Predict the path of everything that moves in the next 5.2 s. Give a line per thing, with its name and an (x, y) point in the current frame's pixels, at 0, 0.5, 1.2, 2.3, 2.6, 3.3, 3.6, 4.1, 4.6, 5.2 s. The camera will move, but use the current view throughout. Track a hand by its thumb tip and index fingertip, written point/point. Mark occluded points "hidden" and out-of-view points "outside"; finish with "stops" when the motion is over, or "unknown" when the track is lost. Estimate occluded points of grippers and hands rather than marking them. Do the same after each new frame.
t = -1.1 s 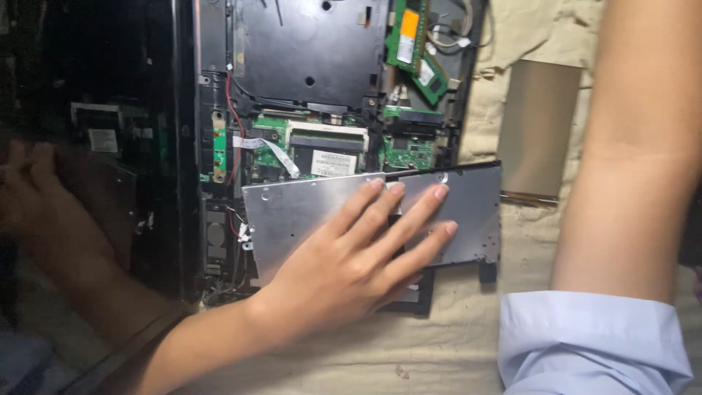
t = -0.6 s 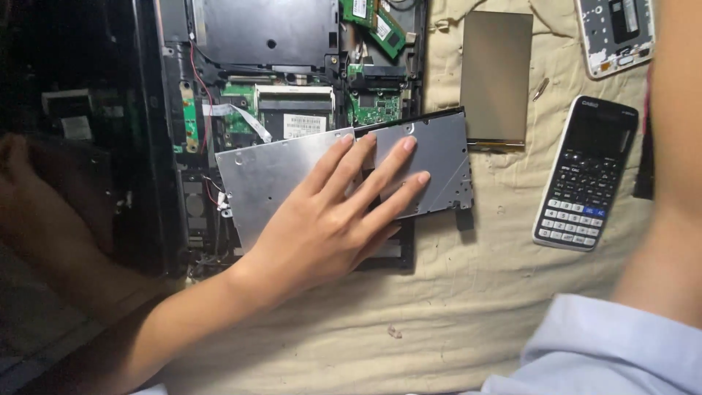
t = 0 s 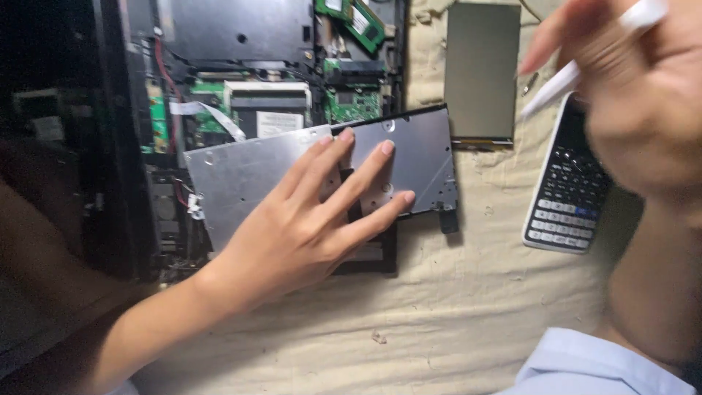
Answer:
small white screwdriver: (590, 61) (491, 129) (483, 138) hidden hidden (506, 156) (475, 149) (447, 127) hidden hidden
left hand: (345, 217)/(411, 191) (356, 228)/(409, 192) (368, 230)/(411, 186) (366, 230)/(407, 187) (366, 230)/(407, 188) (368, 230)/(411, 188) (367, 231)/(413, 187) (367, 230)/(412, 186) (372, 230)/(411, 186) (372, 233)/(412, 187)
right hand: (580, 9)/(539, 72) (448, 141)/(470, 132) (456, 135)/(472, 127) (460, 170)/(430, 132) (454, 146)/(462, 137) (473, 142)/(466, 132) (427, 134)/(417, 109) (417, 124)/(403, 99) (401, 132)/(370, 94) (393, 118)/(393, 91)

